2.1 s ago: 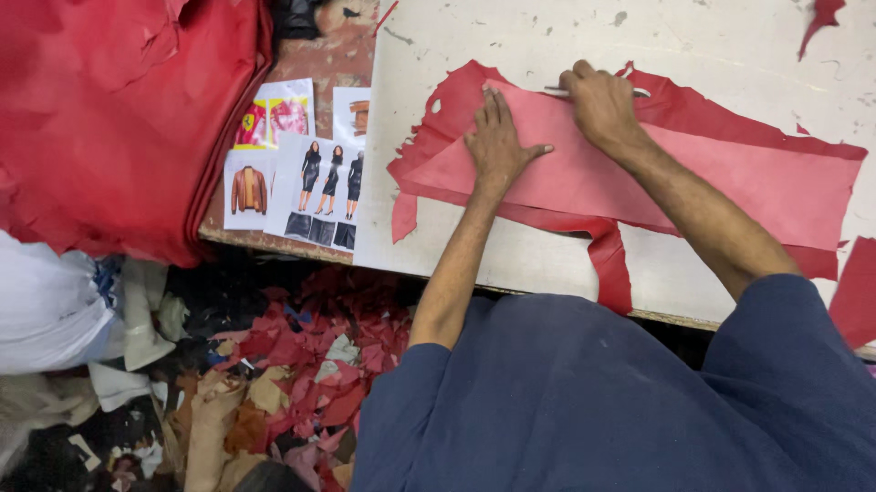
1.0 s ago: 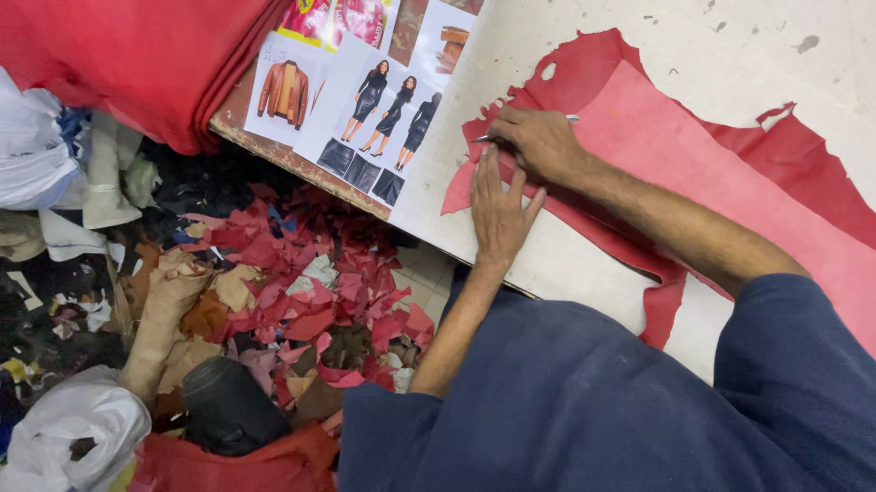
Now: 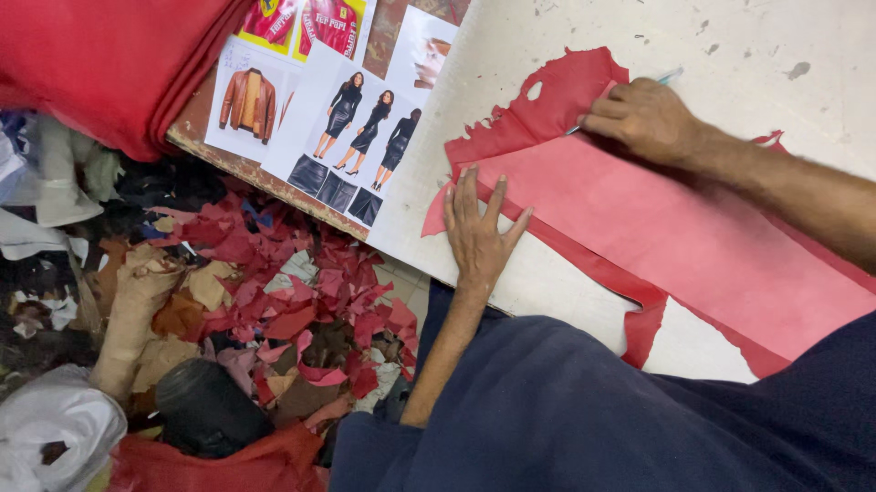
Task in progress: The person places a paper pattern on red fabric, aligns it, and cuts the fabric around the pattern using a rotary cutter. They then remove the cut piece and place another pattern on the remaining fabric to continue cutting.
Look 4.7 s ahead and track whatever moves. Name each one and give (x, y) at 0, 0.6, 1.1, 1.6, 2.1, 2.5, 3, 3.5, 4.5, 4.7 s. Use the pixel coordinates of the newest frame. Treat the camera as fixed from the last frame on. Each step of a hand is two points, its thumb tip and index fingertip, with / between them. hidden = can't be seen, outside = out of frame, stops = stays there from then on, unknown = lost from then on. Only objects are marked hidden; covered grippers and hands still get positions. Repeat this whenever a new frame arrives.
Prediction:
blue craft knife: (626, 102) (651, 103) (848, 377) (796, 332) (746, 280) (786, 181) (796, 178) (707, 177) (707, 174) (754, 218)
wide red leather offcut strip: (773, 144) (773, 144) (773, 144) (773, 144) (773, 144) (783, 208) (782, 210) (769, 198) stops
left hand: (529, 211)/(502, 176) (528, 213)/(501, 181) (604, 237)/(602, 202) (668, 223)/(677, 187) (667, 223)/(668, 193) (670, 226)/(676, 197) (667, 223)/(684, 191) (662, 221)/(671, 171) (661, 214)/(667, 153) (665, 223)/(665, 158)
right hand: (608, 128)/(588, 119) (659, 112)/(656, 107) (840, 385)/(852, 377) (790, 343)/(804, 335) (736, 280)/(757, 261) (756, 187)/(807, 163) (776, 176)/(815, 169) (685, 165)/(694, 148) (684, 168)/(688, 155) (728, 210)/(729, 190)

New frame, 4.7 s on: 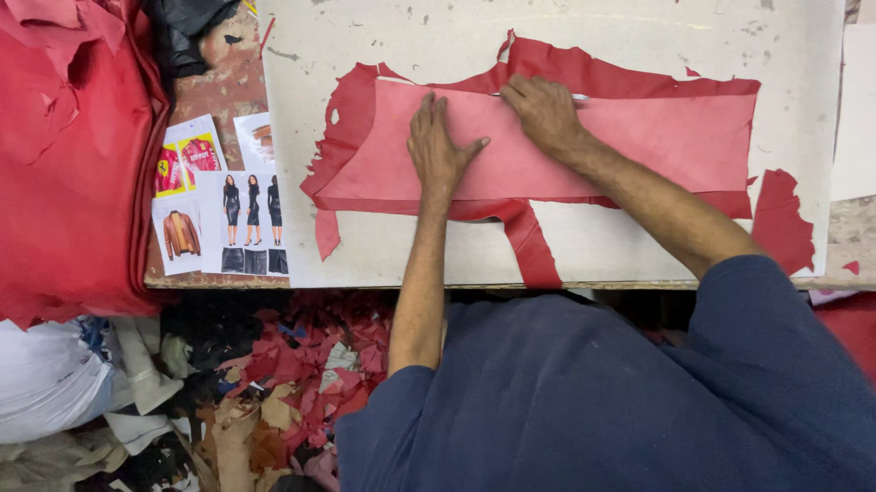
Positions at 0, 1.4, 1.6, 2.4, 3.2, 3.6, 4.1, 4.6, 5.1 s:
blue craft knife: (541, 96) (762, 70) (717, 101) (580, 196) (838, 183) (779, 223) (773, 204) (768, 187) (774, 169)
wide red leather offcut strip: (595, 75) (573, 64) hidden hidden hidden hidden hidden hidden hidden
broad red leather scrap: (782, 223) (782, 223) (782, 223) (782, 223) (782, 223) (779, 235) (739, 322) hidden hidden
left hand: (488, 142)/(442, 98) (496, 142)/(449, 92) (495, 142)/(448, 93) (489, 141)/(444, 95) (489, 145)/(447, 99) (493, 142)/(448, 97) (495, 142)/(449, 97) (494, 142)/(451, 99) (445, 142)/(422, 105)
right hand: (519, 103)/(504, 89) (723, 79)/(711, 73) unknown

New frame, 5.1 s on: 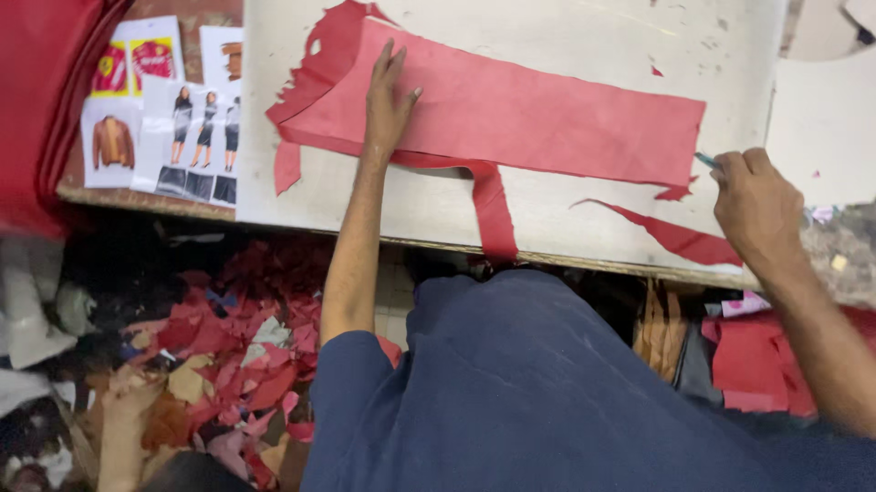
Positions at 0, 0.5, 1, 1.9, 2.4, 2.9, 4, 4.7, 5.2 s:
blue craft knife: (710, 163) (473, 108) (301, 115) (388, 134) (499, 153) (555, 176) (292, 139) (468, 165) (500, 159)
long ragged red leather offcut: (404, 157) (352, 152) (341, 146) (345, 149) hidden hidden (264, 164) (271, 137) (257, 141)
left hand: (423, 88)/(406, 42) (299, 110)/(307, 107) (296, 107)/(310, 93) (306, 104)/(319, 95) unknown
right hand: (720, 186)/(717, 176) (478, 119)/(469, 105) (306, 124)/(297, 115) (393, 143)/(380, 137) (503, 163)/(489, 155) (557, 173)/(547, 170) (291, 145)/(288, 131) (474, 177)/(458, 157) (484, 169)/(476, 161)

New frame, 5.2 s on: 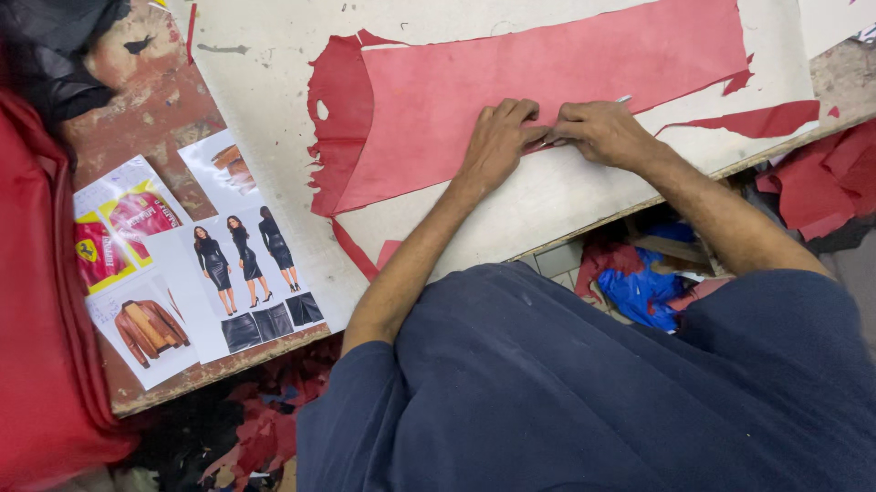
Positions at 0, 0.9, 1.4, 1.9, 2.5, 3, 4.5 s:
blue craft knife: (586, 120) (694, 111) (736, 40) (629, 26) (691, 98) outside outside
long pink leather panel: (547, 85) (547, 85) (540, 82) (497, 84) (666, 39) outside hidden
long ragged red leather offcut: (342, 239) (342, 239) (342, 239) (342, 239) (342, 239) (342, 239) (381, 215)
cream card pattern: (838, 21) (838, 21) (838, 21) (838, 21) (838, 21) (838, 21) outside
left hand: (535, 137)/(546, 132) (504, 129)/(522, 111) (388, 159)/(358, 144) (389, 135)/(372, 132) (669, 95)/(663, 72) (861, 216)/(859, 189) (370, 238)/(346, 237)
right hand: (568, 139)/(559, 135) (668, 114)/(656, 104) (702, 32)/(748, 29) (629, 33)/(622, 36) (738, 99)/(750, 81) outside outside

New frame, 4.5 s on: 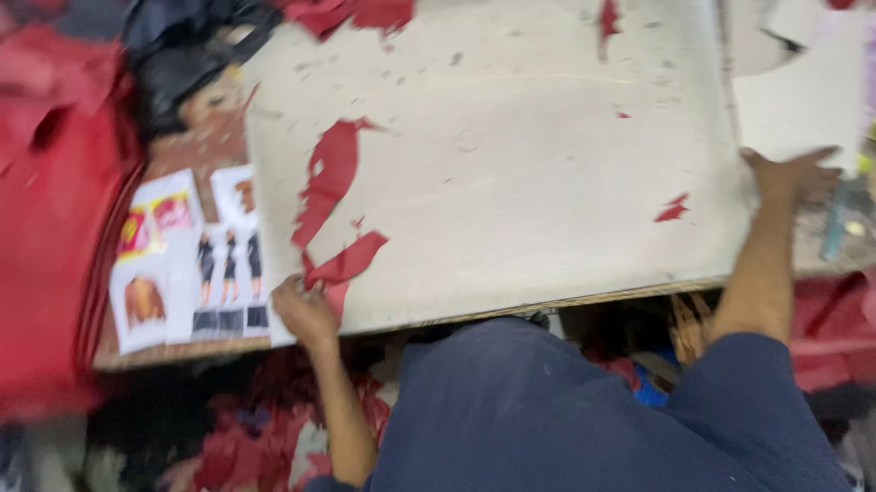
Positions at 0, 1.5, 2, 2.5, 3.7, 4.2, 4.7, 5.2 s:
long ragged red leather offcut: (322, 267) (613, 177) (794, 187) (674, 108) (394, 257) (294, 424) hidden hidden
cream card pattern: (805, 102) hidden outside outside hidden hidden hidden hidden
left hand: (320, 284)/(297, 278) (594, 154)/(590, 142) (799, 163)/(837, 145) unknown

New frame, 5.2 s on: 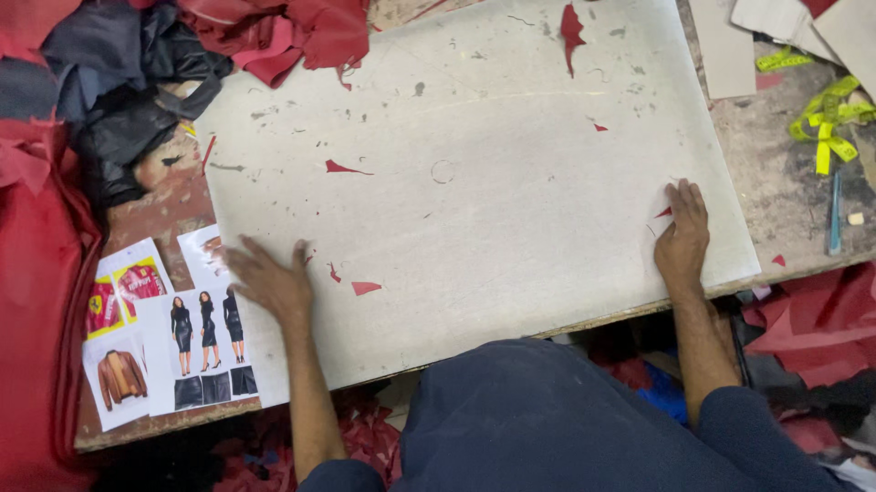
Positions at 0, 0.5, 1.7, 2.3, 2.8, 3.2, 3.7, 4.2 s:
small jagged red leather scrap: (667, 212) hidden (663, 235) hidden hidden hidden hidden hidden
large red leather hide: (41, 301) (41, 301) (41, 301) (41, 301) (41, 301) (41, 301) (41, 301) outside
left hand: (317, 241)/(250, 232) (625, 357)/(643, 336) (540, 288)/(506, 266) (795, 384)/(789, 381) outside outside (137, 344)/(126, 340) (33, 338)/(31, 339)
right hand: (677, 218)/(670, 183) (618, 244)/(642, 201) (704, 308)/(656, 265) (799, 323)/(803, 292) (580, 291)/(569, 290) (394, 362)/(367, 371) (378, 299)/(365, 291) (369, 304)/(360, 301)

